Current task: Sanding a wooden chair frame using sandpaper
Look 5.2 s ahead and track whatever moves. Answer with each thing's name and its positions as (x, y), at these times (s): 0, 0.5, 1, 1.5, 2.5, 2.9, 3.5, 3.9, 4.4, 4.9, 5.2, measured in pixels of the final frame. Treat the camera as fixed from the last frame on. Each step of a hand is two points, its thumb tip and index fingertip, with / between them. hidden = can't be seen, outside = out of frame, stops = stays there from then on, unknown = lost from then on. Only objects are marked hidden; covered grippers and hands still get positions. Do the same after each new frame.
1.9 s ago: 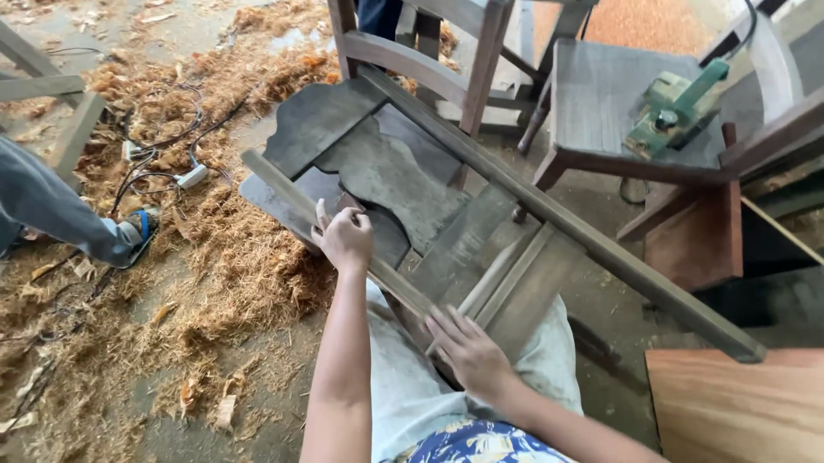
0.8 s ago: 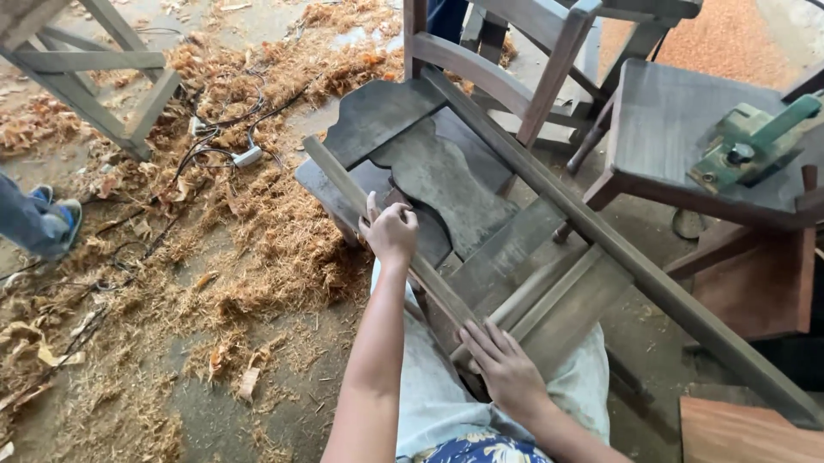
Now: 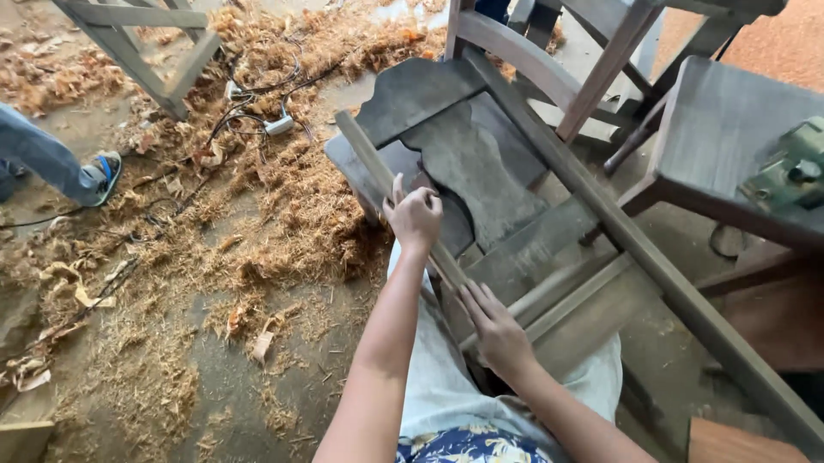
small folded piece of reddish-brown sandpaper: (465, 292) (490, 335) (466, 295) hidden hidden (449, 281) (481, 308) (543, 405) (487, 335) (451, 295) (526, 359)
left hand: (434, 199)/(435, 195) (434, 202)/(436, 198) (431, 198)/(433, 196) (432, 196)/(433, 196) (431, 198)/(432, 203) (433, 197)/(435, 197) (433, 197)/(435, 196) (432, 205)/(433, 201) (431, 200)/(428, 209) (431, 211)/(433, 217) (438, 208)/(437, 215)
right hand: (485, 322)/(460, 292) (498, 366)/(491, 332) (492, 328)/(463, 293) (450, 292)/(448, 265) (525, 408)/(515, 374) (451, 303)/(446, 277) (481, 337)/(475, 311) (548, 433)/(540, 402) (500, 356)/(491, 329) (463, 317)/(456, 294) (538, 371)/(528, 363)

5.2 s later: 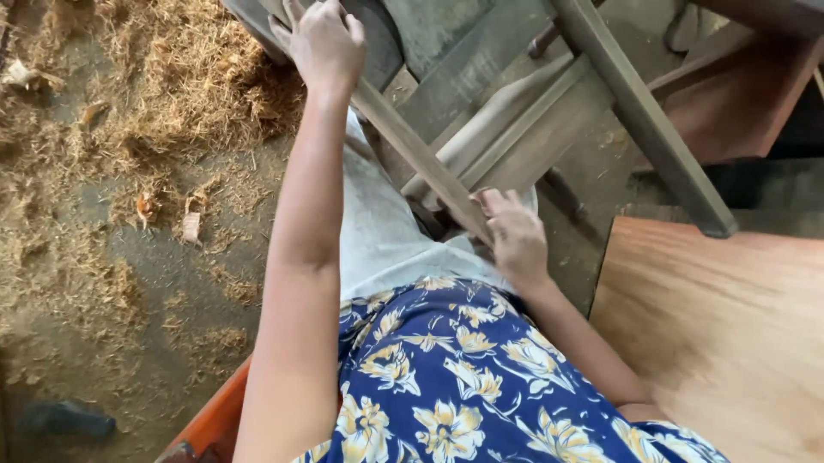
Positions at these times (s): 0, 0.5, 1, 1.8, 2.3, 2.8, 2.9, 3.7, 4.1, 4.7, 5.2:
small folded piece of reddish-brown sandpaper: (480, 198) (521, 29) (437, 106) (517, 15) (443, 98) (503, 42) (480, 76) (473, 76) (470, 81) (502, 30) (468, 54)
left hand: (348, 9)/(349, 20) (345, 9)/(343, 14) (350, 3)/(345, 2) (344, 12)/(341, 12) (343, 4)/(341, 5) (340, 10)/(340, 11) (343, 1)/(340, 2) (343, 2)/(340, 4) (337, 2)/(336, 7) (350, 13)/(348, 14) (338, 1)/(335, 3)
right hand: (494, 209)/(483, 202) (530, 50)/(519, 22) (474, 84)/(451, 71) (526, 37)/(514, 9) (474, 106)/(455, 83) (506, 68)/(505, 43) (486, 112)/(481, 66) (478, 90)/(479, 62) (470, 97)/(474, 68) (490, 64)/(498, 30) (472, 76)/(467, 57)

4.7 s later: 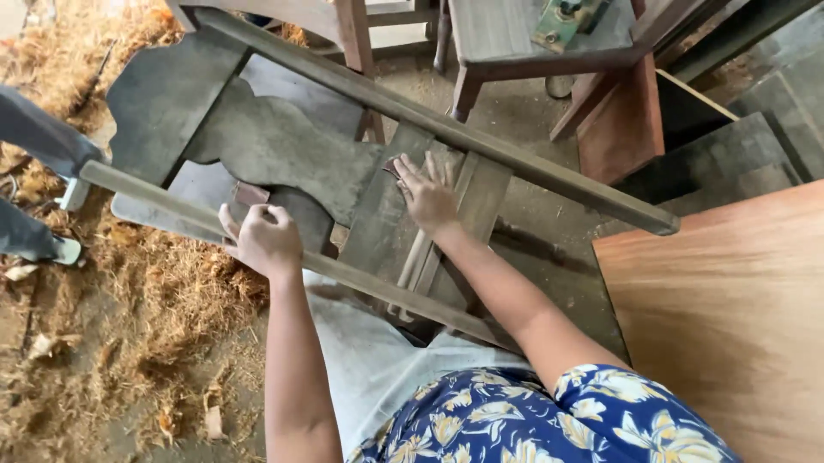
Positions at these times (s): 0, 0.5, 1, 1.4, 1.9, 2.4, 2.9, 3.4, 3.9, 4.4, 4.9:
small folded piece of reddish-brown sandpaper: (393, 167) (377, 191) (375, 197) (374, 195) (391, 136) (363, 196) (349, 211) (363, 196) (392, 141) (382, 165) (362, 209)
right hand: (396, 192)/(390, 168) (389, 204)/(378, 193) (383, 201)/(379, 183) (379, 194)/(381, 170) (395, 156)/(392, 144) (375, 205)/(358, 200) (366, 198)/(357, 189) (381, 203)/(364, 200) (399, 164)/(388, 152) (390, 169)/(383, 157) (372, 210)/(376, 202)

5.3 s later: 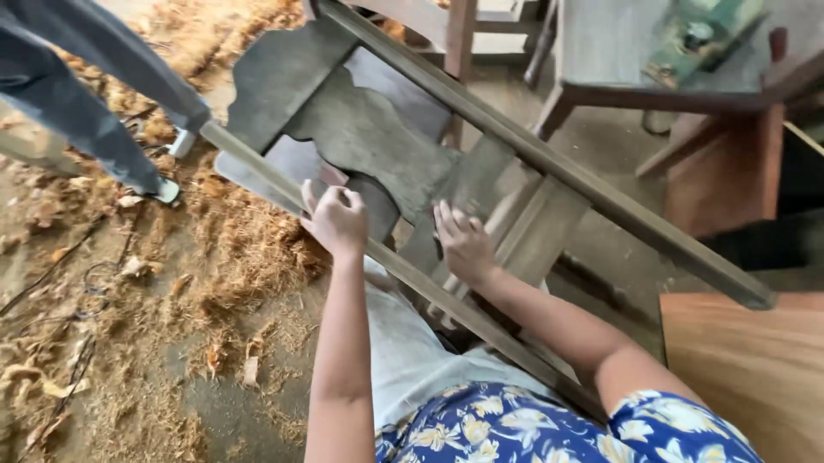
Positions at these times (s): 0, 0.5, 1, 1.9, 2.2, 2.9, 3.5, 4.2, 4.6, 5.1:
small folded piece of reddish-brown sandpaper: (438, 211) (438, 218) (457, 183) (492, 155) (459, 183) (463, 211) (499, 162) (487, 166) (492, 162) (479, 186)
right hand: (445, 221)/(443, 199) (454, 221)/(448, 207) (475, 192)/(461, 185) (492, 177)/(486, 165) (468, 193)/(469, 189) (461, 217)/(465, 199) (496, 177)/(502, 157) (495, 189)/(489, 164) (488, 177)/(500, 163) (472, 201)/(477, 182)

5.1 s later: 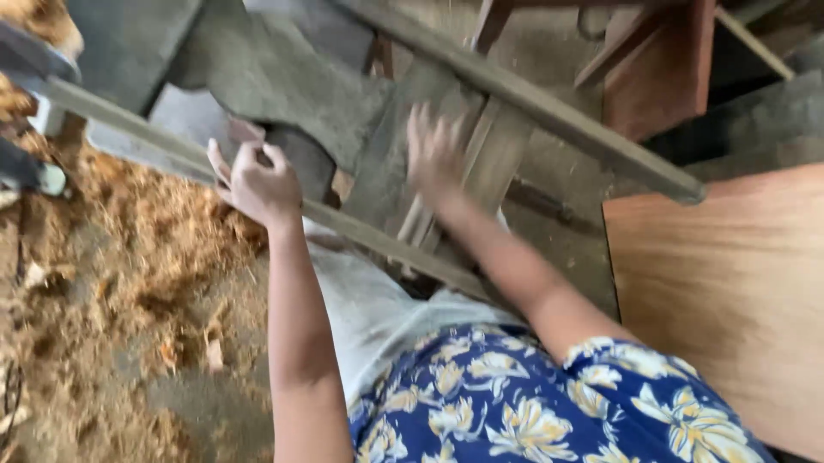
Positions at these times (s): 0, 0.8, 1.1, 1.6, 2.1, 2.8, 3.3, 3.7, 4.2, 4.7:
small folded piece of reddish-brown sandpaper: (416, 117) (421, 72) (397, 111) (365, 191) (404, 99) (399, 130) (358, 183) (393, 133) (385, 138) (369, 179)
right hand: (411, 136)/(413, 113) (442, 79)/(416, 66) (416, 128)/(409, 109) (395, 172)/(389, 158) (418, 131)/(402, 101) (394, 126)/(416, 118) (351, 182)/(368, 173) (383, 138)/(396, 138) (376, 143)/(387, 149) (364, 166)/(384, 164)

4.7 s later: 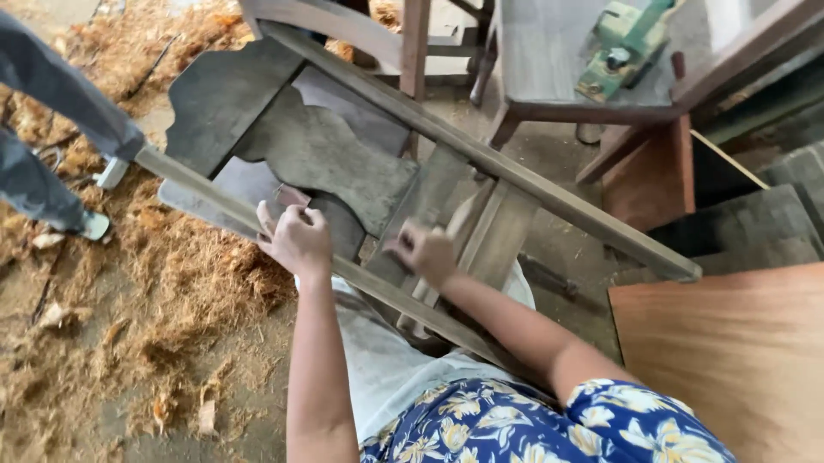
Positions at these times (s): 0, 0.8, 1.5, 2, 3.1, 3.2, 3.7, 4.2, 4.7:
small folded piece of reddish-brown sandpaper: (397, 247) (399, 230) (414, 177) (416, 190) (396, 217) (420, 187) (413, 192) (382, 243) (400, 243)
right hand: (394, 236)/(410, 235) (403, 217)/(409, 207) (419, 182)/(411, 160) (410, 177)/(421, 178) (390, 210)/(401, 201) (412, 174)/(425, 172) (404, 182)/(415, 186) (377, 222)/(391, 223) (398, 213)/(400, 204)

